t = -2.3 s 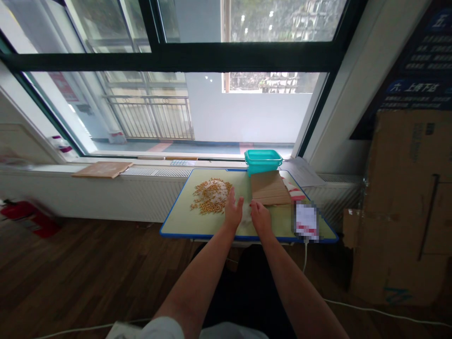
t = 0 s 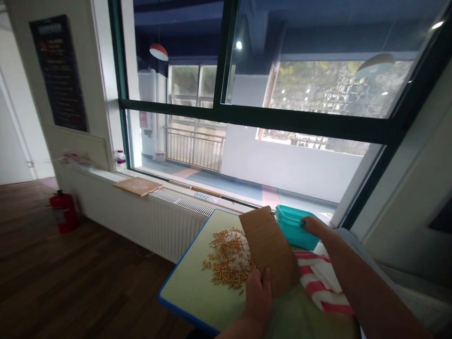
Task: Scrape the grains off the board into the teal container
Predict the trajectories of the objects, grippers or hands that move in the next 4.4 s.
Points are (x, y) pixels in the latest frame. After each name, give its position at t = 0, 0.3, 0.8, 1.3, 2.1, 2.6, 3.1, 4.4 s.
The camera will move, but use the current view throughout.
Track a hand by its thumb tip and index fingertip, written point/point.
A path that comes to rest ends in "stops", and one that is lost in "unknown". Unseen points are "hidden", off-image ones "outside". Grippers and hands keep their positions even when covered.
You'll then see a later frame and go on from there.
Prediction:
brown cardboard sheet: (268, 250) (267, 249) (269, 247) (268, 247) (264, 244) (197, 228) (4, 301) (109, 293)
teal plastic container: (297, 224) (299, 216) (307, 216) (314, 216) (364, 240) (321, 292) outside hidden
left hand: (265, 269)/(267, 280) (263, 268)/(266, 278) (264, 268)/(266, 278) (267, 270)/(268, 279) (263, 273)/(260, 262) (190, 265)/(196, 243) outside outside
right hand: (306, 224)/(301, 225) (306, 221)/(302, 220) (309, 220)/(307, 219) (313, 219)/(312, 219) (387, 262)/(372, 249) outside/(307, 323) outside outside/(146, 313)

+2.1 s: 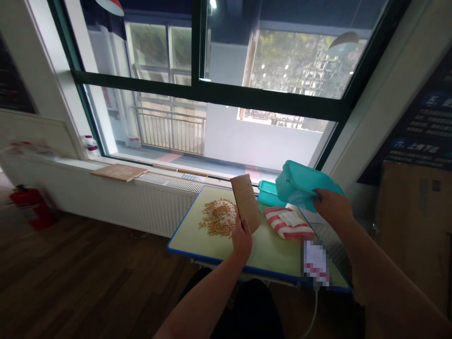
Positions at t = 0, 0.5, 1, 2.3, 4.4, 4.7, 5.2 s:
brown cardboard sheet: (245, 202) (194, 188) (78, 231) (137, 237) (284, 238) (255, 240) (233, 234)
teal plastic container: (307, 186) (273, 214) (132, 299) outside (142, 289) (138, 288) (151, 266)
left hand: (245, 220)/(243, 215) (194, 208)/(195, 198) (119, 283)/(114, 259) (102, 309)/(116, 285) (127, 303)/(124, 306) (128, 306)/(126, 303) (143, 281)/(143, 282)
right hand: (318, 197)/(313, 193) (282, 237)/(269, 231) (175, 293)/(164, 298) (168, 257)/(164, 249) (291, 256)/(297, 254) (263, 262)/(267, 255) (242, 255)/(246, 248)

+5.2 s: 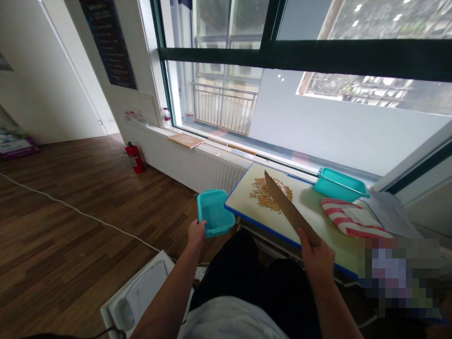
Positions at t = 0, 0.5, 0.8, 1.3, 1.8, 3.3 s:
brown cardboard sheet: (290, 210) (279, 204) (276, 202) (272, 199) (267, 198) (258, 196)
left hand: (206, 222)/(205, 223) (215, 220)/(214, 224) (217, 216)/(216, 224) (217, 211)/(214, 218) (217, 212)/(214, 221) (219, 216)/(216, 224)
right hand: (300, 231)/(302, 227) (288, 224)/(290, 223) (284, 221)/(286, 222) (279, 217)/(283, 218) (273, 215)/(279, 217) (258, 214)/(263, 221)

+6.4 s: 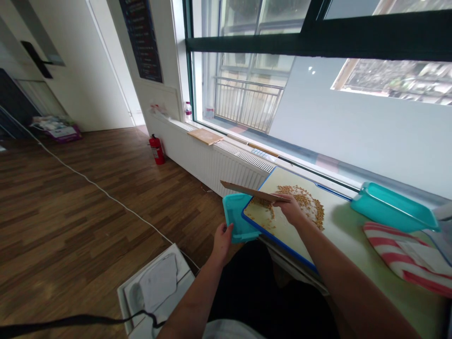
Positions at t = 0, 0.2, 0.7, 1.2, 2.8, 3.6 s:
brown cardboard sheet: (253, 192) (251, 194) (246, 200) (242, 207) (239, 214) (244, 211)
right hand: (273, 203)/(268, 196) (272, 205)/(267, 198) (271, 210)/(262, 202) (266, 217)/(258, 208) (262, 226)/(256, 216) (269, 223)/(263, 215)

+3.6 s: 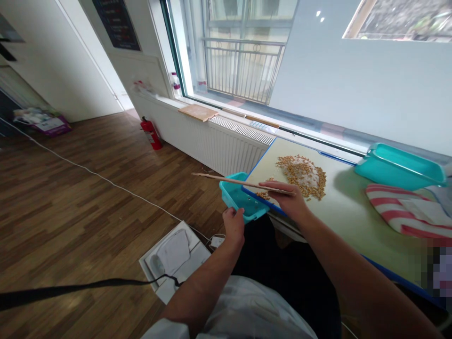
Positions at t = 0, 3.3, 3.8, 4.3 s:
brown cardboard sheet: (242, 183) (278, 177) (279, 181) (279, 186)
right hand: (268, 192)/(262, 185) (294, 192)/(296, 184) (296, 196)/(296, 185) (297, 197)/(297, 189)

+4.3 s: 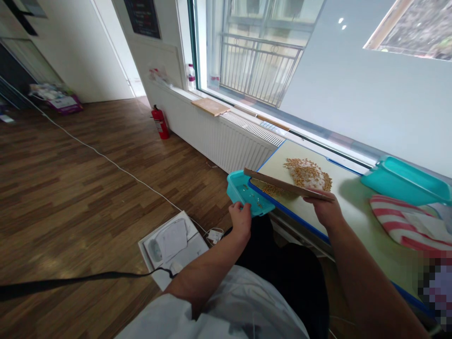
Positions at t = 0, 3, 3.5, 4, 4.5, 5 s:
brown cardboard sheet: (286, 186) (291, 201) (291, 202) (295, 195) (302, 203) (296, 206)
teal plastic container: (248, 194) (266, 213) stops
pile of yellow and white grains: (308, 175) (316, 180) stops
left hand: (249, 204)/(246, 211) (269, 228)/(268, 233) stops
right hand: (303, 198)/(304, 190) (315, 213)/(313, 203) (315, 216)/(313, 206) (318, 214)/(317, 204) (325, 222)/(322, 212) (320, 229)/(316, 217)

